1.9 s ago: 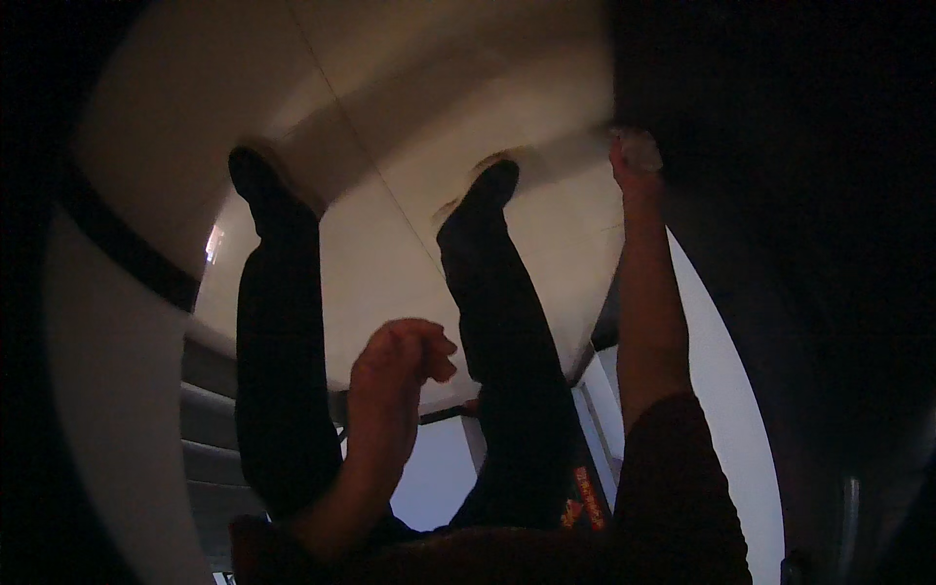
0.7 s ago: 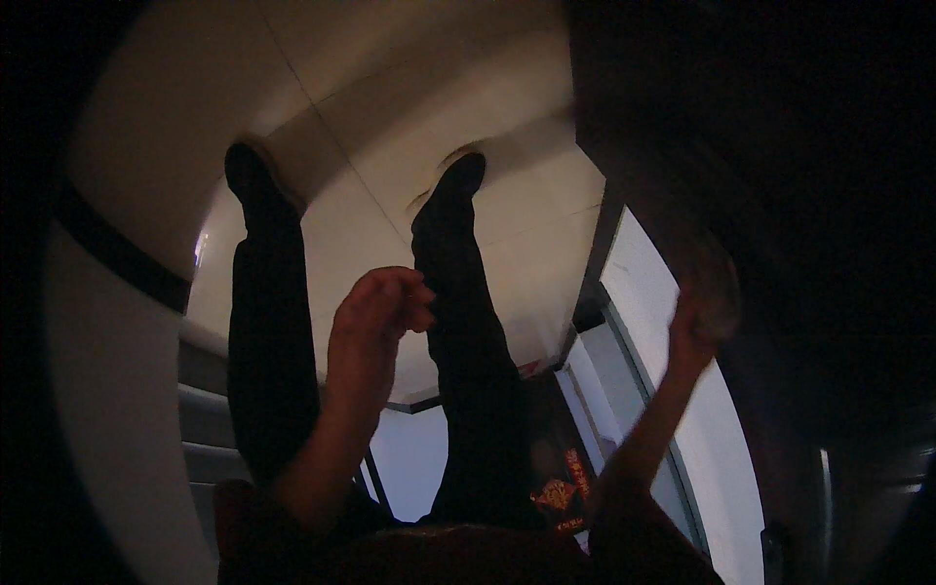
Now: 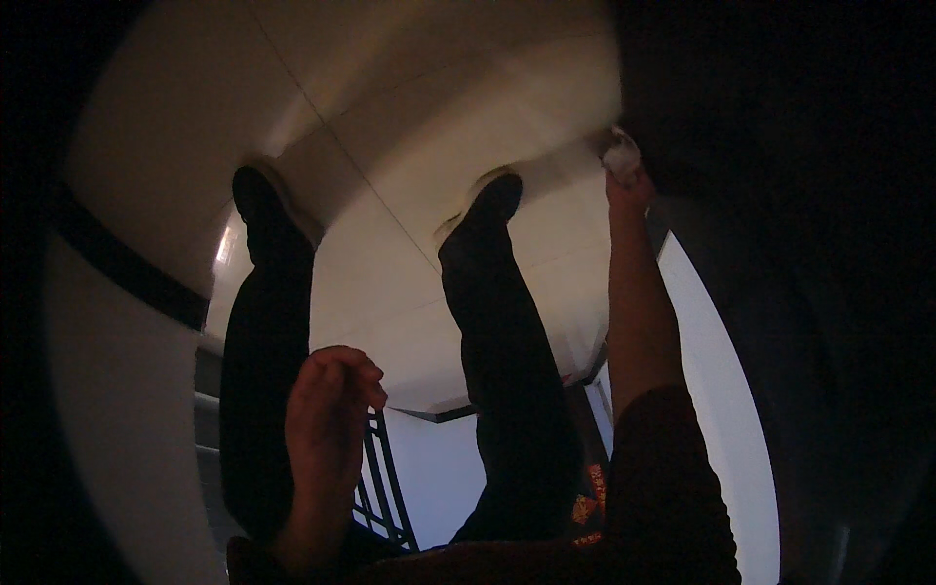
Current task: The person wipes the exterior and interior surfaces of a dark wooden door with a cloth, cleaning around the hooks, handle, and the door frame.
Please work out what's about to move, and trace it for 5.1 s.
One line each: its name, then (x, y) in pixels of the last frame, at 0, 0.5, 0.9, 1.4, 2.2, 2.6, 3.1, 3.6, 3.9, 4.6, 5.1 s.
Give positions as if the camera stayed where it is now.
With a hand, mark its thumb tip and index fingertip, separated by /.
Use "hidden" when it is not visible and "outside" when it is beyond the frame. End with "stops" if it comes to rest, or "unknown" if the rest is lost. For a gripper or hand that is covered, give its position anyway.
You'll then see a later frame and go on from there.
grey cleaning cloth: (622, 155) (852, 376) (697, 126) (907, 453) (774, 231) hidden (750, 311) hidden (727, 186) hidden hidden
left hand: (324, 364)/(354, 360) (433, 368)/(453, 363) (409, 332)/(428, 328) (389, 380)/(403, 373) (452, 330)/(466, 327) (454, 327)/(482, 319) (454, 329)/(488, 317) (479, 316)/(507, 308) (486, 312)/(513, 302) (481, 287)/(510, 276) (463, 294)/(495, 284)
right hand: (642, 157)/(631, 139) (841, 405)/(846, 348) (733, 145)/(718, 117) (885, 490)/(900, 426) (760, 230)/(772, 202) unknown

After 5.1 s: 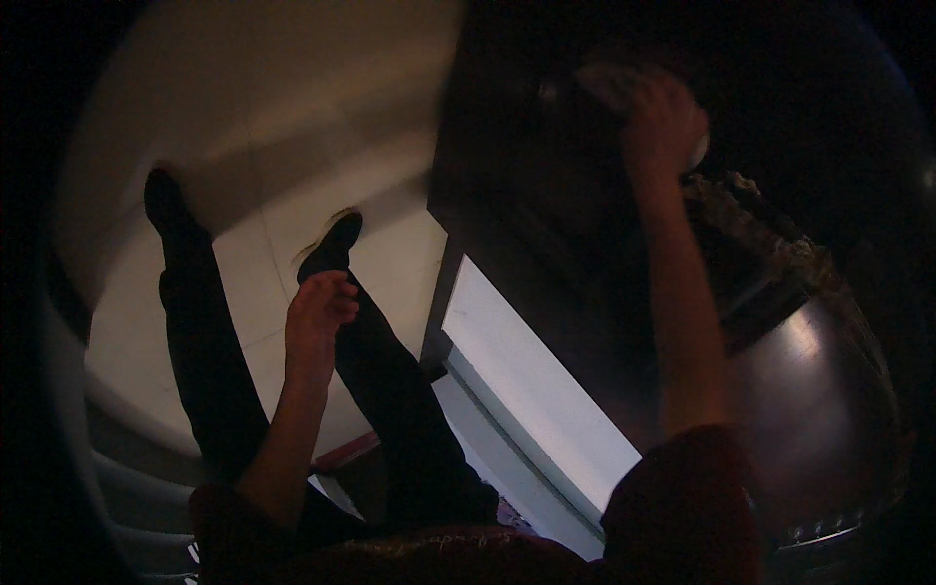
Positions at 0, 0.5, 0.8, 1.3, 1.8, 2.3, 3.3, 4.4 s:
grey cleaning cloth: (643, 99) (581, 285) (605, 300) (741, 249) (686, 339) (845, 178) (830, 136) (806, 477)
dried herb bundle with yellow loop: (834, 300) (834, 300) (834, 300) (834, 300) (834, 300) outside hidden hidden
left hand: (325, 279)/(341, 276) (317, 285)/(332, 279) (303, 268)/(318, 259) (355, 334)/(363, 325) (786, 318)/(797, 272) (900, 199)/(907, 158) (918, 173)/(901, 143) (870, 428)/(899, 394)
right hand: (642, 112)/(641, 89) (585, 292)/(587, 277) (609, 320)/(615, 303) (709, 275)/(715, 259) (659, 348)/(675, 321) (825, 127)/(836, 109) (821, 138)/(829, 123) (799, 485)/(812, 474)

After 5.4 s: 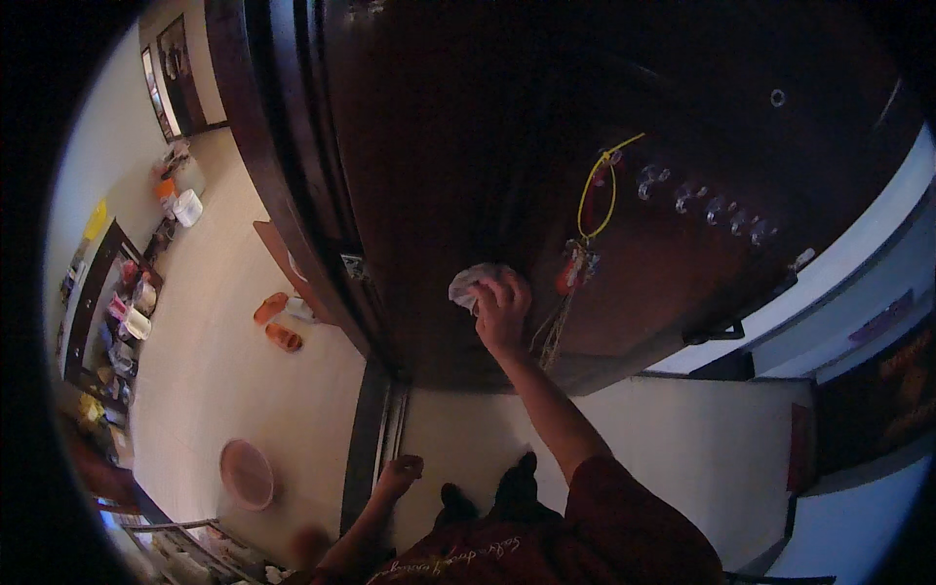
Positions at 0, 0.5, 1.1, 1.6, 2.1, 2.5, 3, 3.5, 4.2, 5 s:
grey cleaning cloth: (480, 287) (488, 195) (657, 317) (579, 218) (569, 230) (726, 262) (767, 198) (734, 208) (725, 220) (734, 204)
dried herb bundle with yellow loop: (567, 292) (567, 292) (567, 292) (543, 259) (543, 274) (556, 264) (563, 280) stops
left hand: (421, 466)/(420, 461) (420, 471)/(424, 463) (537, 349)/(544, 320) (519, 278)/(520, 217) (524, 278)/(526, 219) (534, 294)/(548, 260) (623, 206)/(642, 181) (681, 267)/(699, 253) (769, 497)/(797, 478) (678, 546)/(708, 524)
right hand: (482, 295)/(473, 283) (469, 218)/(481, 200) (664, 330)/(680, 313) (581, 243)/(588, 227) (569, 249)/(590, 228) (714, 246)/(732, 257) (752, 195)/(776, 180) (744, 201)/(764, 181) (714, 242)/(745, 205) (730, 212)/(753, 197)

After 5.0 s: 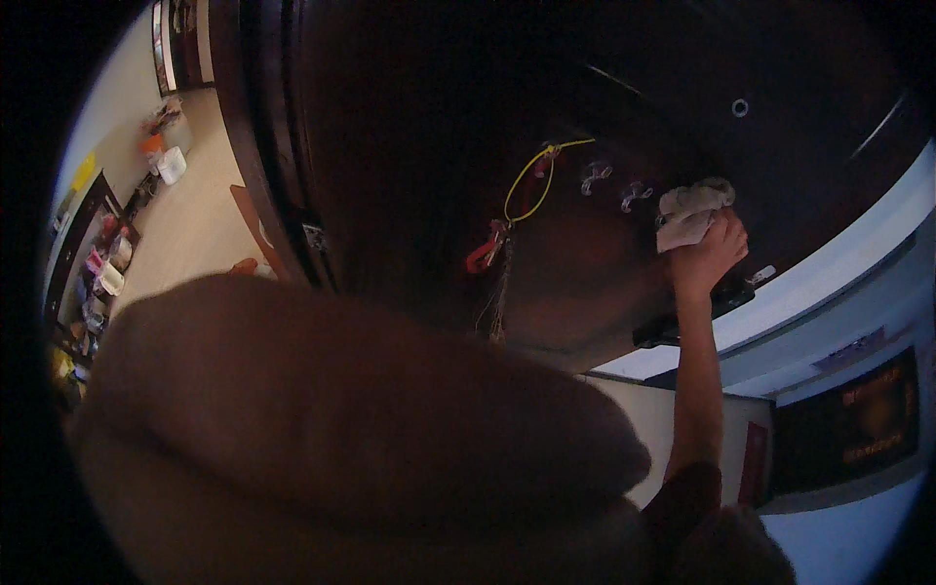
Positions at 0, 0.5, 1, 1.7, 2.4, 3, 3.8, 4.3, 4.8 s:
grey cleaning cloth: (692, 212) (698, 218) (718, 188) (653, 229) (623, 187) (644, 165) (572, 120) (719, 180) (810, 241)
left hand: (493, 531)/(520, 516) (410, 561)/(413, 548) (396, 442)/(389, 421) (325, 402)/(334, 403) (327, 394)/(334, 400) (314, 405)/(325, 410) (379, 384)/(386, 390) (368, 397)/(375, 406) (442, 399)/(447, 403)
right hand: (688, 219)/(713, 207) (696, 234)/(709, 211) (729, 182)/(738, 170) (652, 234)/(664, 222) (610, 219)/(627, 195) (661, 169)/(671, 160) (592, 156)/(582, 127) (702, 172)/(727, 167) (817, 233)/(820, 228)

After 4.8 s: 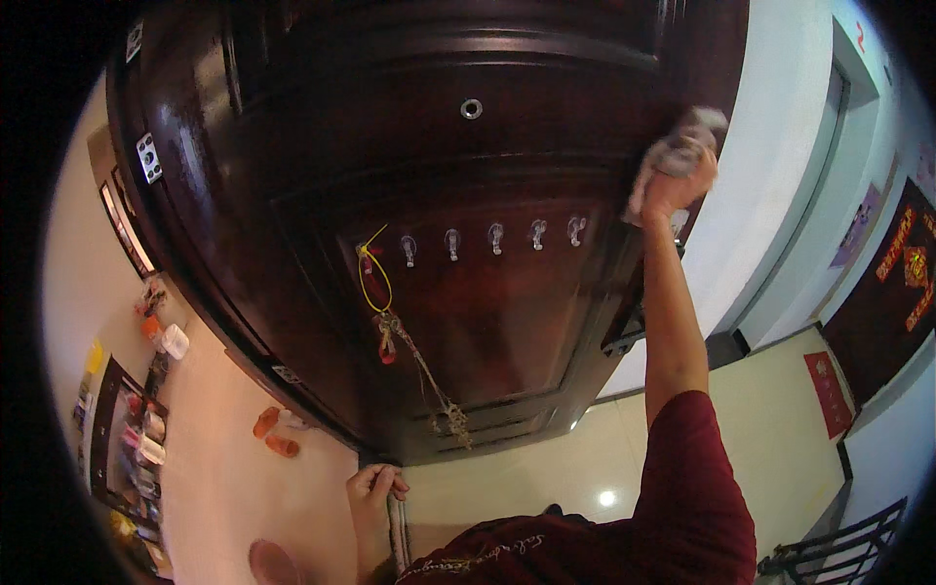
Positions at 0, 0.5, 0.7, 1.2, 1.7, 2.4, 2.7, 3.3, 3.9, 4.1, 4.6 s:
grey cleaning cloth: (679, 158) (334, 127) (493, 107) (436, 91) (564, 37) (716, 0) (662, 112) (681, 42) (726, 5) (668, 114) outside
left hand: (388, 469)/(398, 473) (432, 432)/(442, 439) (432, 437)/(441, 446) (377, 466)/(389, 472) (394, 477)/(395, 465) (487, 368)/(488, 376) (502, 378)/(505, 394) (495, 406)/(498, 411) (514, 411)/(519, 416) (540, 411)/(544, 417) (511, 422)/(519, 431)
right hand: (680, 145)/(682, 137) (351, 155)/(326, 128) (517, 111)/(511, 91) (428, 104)/(447, 76) (593, 40)/(591, 20) outside (670, 125)/(675, 95) (679, 46)/(701, 26) outside (671, 98)/(673, 82) outside

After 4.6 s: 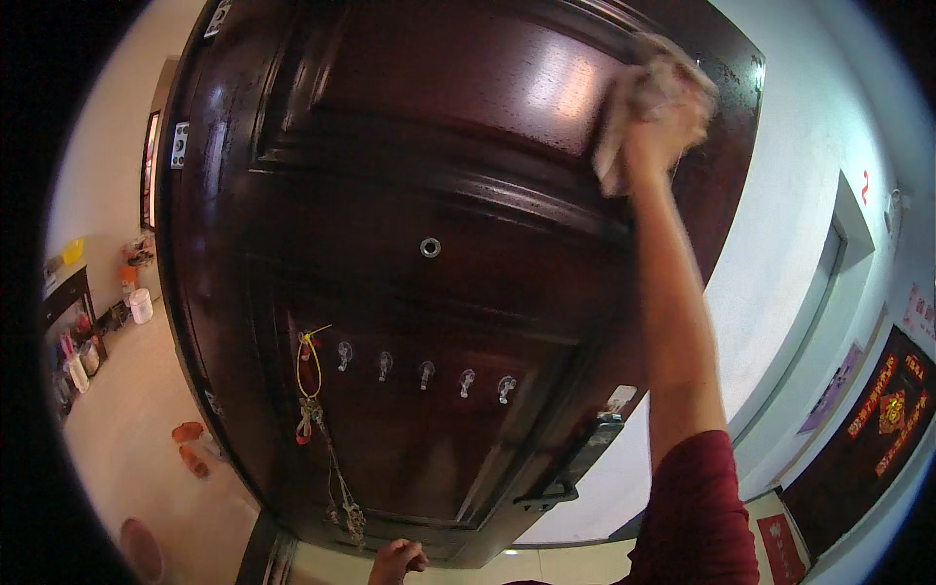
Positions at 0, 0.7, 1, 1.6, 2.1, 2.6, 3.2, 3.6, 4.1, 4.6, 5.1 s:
grey cleaning cloth: (651, 105) (634, 73) (346, 188) (708, 179) (669, 256) (639, 320) (697, 107) (645, 314) (653, 304) (718, 37) (684, 76)
left hand: (405, 542)/(411, 553) (338, 553)/(342, 565) (352, 552)/(350, 568) (369, 568)/(360, 579) (487, 550)/(488, 557) (501, 562)/(504, 569) (480, 576)/outside (484, 579)/(485, 584) (485, 554)/(492, 561) (495, 549)/(497, 553) outside
right hand: (625, 92)/(663, 76) (614, 53)/(643, 47) (369, 182)/(340, 158) (715, 168)/(722, 154) (677, 250)/(682, 230) (637, 319)/(640, 295) (732, 84)/(729, 85) (638, 311)/(646, 297) (642, 296)/(652, 276) (743, 29)/(727, 26) (715, 70)/(708, 68)

